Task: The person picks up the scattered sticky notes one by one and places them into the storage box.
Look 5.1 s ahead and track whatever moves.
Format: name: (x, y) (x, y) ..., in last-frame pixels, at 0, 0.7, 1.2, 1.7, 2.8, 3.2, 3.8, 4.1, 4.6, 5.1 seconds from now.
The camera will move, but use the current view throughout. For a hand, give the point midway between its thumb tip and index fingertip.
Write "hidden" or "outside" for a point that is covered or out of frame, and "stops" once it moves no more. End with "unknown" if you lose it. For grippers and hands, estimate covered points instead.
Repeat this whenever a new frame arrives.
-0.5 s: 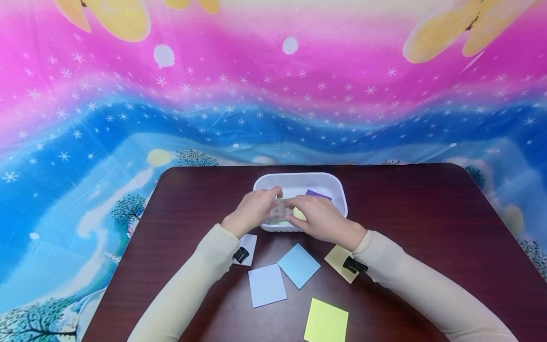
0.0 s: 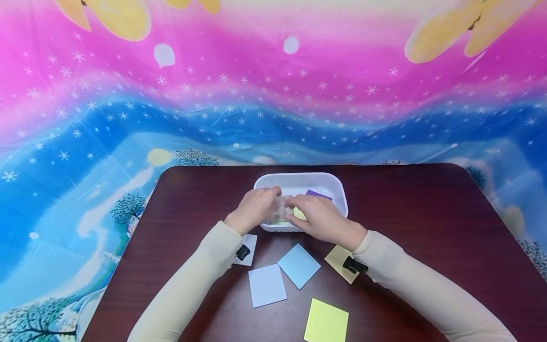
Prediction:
left hand: (282, 201) (284, 197) (286, 196) (287, 197) (292, 204) (292, 208) (295, 210) (297, 214) (301, 218) (304, 223)
right hand: (288, 213) (288, 211) (288, 210) (290, 209) (296, 211) (299, 212) (301, 215) (304, 217) (308, 221) (310, 223)

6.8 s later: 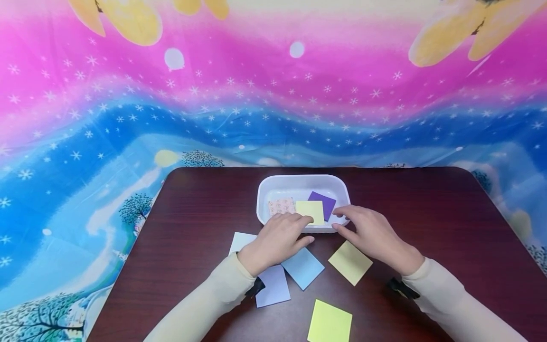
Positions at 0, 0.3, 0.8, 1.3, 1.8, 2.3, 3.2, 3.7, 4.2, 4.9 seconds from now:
left hand: (316, 231) (318, 233) (320, 237) (321, 241) (323, 247) stops
right hand: (337, 221) (341, 222) (347, 231) (349, 238) (348, 242) (348, 249) (345, 257) (347, 260) (351, 264) (351, 263)

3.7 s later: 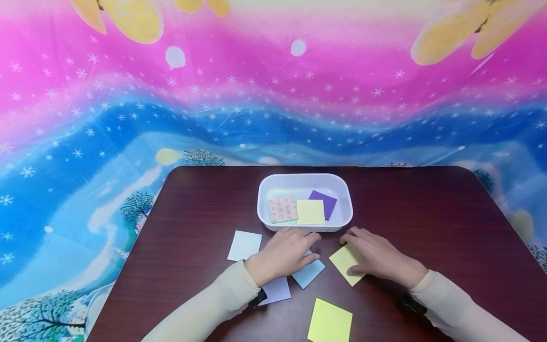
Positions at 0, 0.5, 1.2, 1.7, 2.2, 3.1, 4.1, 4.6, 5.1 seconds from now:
pale yellow sticky note pad: (351, 263) (351, 263) (351, 263) (357, 263) (360, 260) (366, 252) (373, 245) (375, 242) (377, 238)
left hand: (322, 248) (322, 249) (321, 249) (321, 248) (323, 249) (328, 248) (335, 245) (336, 241) (335, 237)
right hand: (348, 259) (351, 263) (352, 262) (354, 257) (360, 253) (364, 248) (372, 242) (374, 238) (375, 233)

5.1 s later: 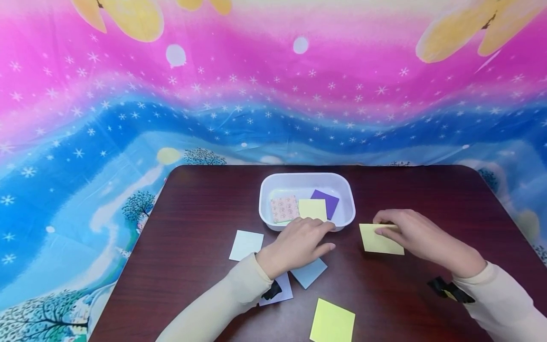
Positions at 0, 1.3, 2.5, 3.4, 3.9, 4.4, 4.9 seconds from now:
pale yellow sticky note pad: (381, 239) (378, 231) (367, 223) (356, 218) (345, 213) (336, 210) (329, 210)
left hand: (338, 237) (329, 227) (317, 218) (307, 216) (302, 213) (299, 211) (296, 210)
right hand: (378, 233) (375, 225) (364, 217) (355, 213) (344, 208) (335, 205) (328, 204)

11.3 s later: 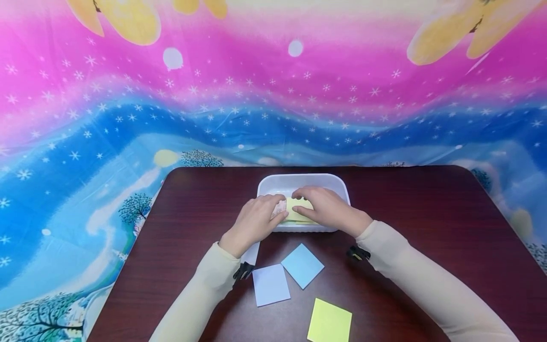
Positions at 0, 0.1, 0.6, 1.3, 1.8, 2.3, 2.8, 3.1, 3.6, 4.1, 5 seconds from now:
left hand: (289, 207) (289, 207) (285, 210) (283, 216) (280, 218) (277, 222) (272, 225) (269, 225) (264, 227) (259, 231) (251, 237)
right hand: (295, 205) (296, 205) (294, 212) (294, 220) (294, 226) (294, 235) (290, 240) (289, 243) (285, 248) (283, 249) (278, 254)

